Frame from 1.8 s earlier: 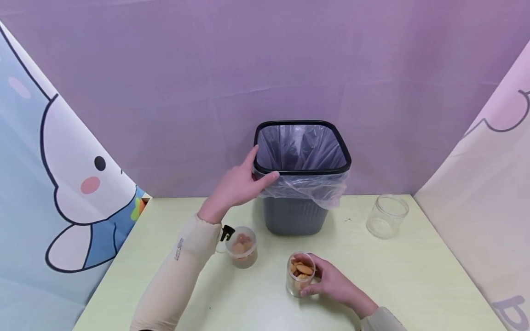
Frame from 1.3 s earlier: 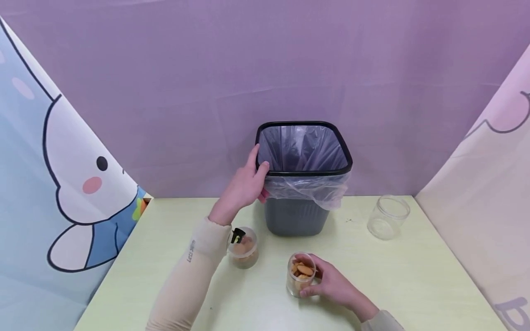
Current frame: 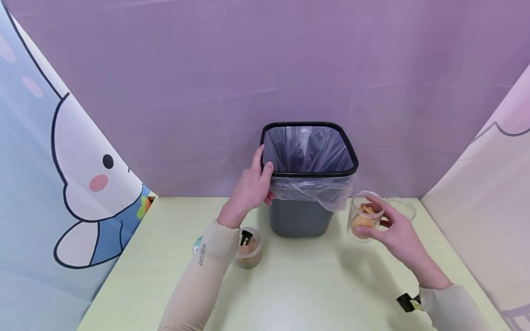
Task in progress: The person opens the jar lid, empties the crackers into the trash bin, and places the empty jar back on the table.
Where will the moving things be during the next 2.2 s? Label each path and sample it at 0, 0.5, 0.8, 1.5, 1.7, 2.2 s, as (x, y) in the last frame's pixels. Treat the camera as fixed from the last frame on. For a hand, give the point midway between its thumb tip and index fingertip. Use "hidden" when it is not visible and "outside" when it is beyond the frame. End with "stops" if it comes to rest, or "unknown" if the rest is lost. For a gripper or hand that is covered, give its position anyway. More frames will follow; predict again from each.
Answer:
small clear open cracker jar: (364, 216) (383, 188) (383, 170) (362, 140) (359, 137) (356, 136)
right hand: (361, 212) (377, 193) (379, 177) (359, 139) (357, 137) (357, 135)

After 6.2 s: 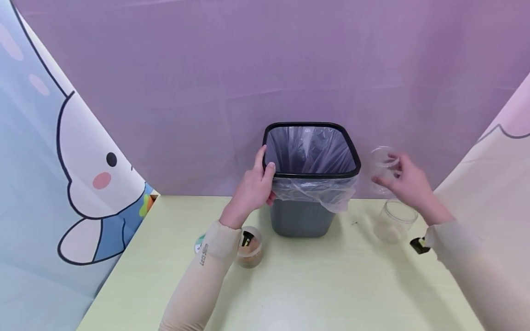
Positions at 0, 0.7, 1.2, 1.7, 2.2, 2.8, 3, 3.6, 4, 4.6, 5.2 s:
small clear open cracker jar: (383, 169) (363, 201) (356, 210) stops
right hand: (379, 167) (359, 198) (354, 207) (353, 211) (357, 223) (331, 242) (310, 247) (268, 249) (252, 248) (247, 247) (253, 247)

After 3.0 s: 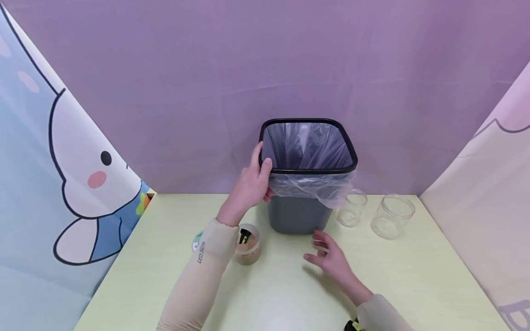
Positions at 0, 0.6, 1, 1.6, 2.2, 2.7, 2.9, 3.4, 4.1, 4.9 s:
clear lidded cracker jar: (248, 246) (248, 246) (249, 246) (248, 246) (252, 245) (273, 250) (282, 254) (294, 264) stops
translucent screw lid: (247, 238) (247, 238) (247, 238) (247, 238) (252, 238) (273, 245) (282, 248) (294, 259) stops
left hand: (265, 149) (265, 149) (265, 149) (265, 149) (265, 149) (266, 149) (265, 150) (265, 149) (261, 167) (271, 229)
right hand: (308, 243) (267, 246) (251, 246) (245, 244) (251, 244) (272, 250) (282, 253) (293, 263) stops

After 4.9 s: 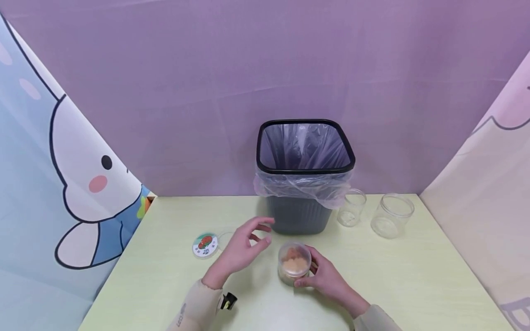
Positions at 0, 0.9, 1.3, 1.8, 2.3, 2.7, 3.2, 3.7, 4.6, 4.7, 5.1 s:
left hand: (271, 230) (291, 258) (293, 259) (292, 259) (291, 259) (291, 259) (291, 259) (291, 259) (293, 261) (295, 262) (302, 263)

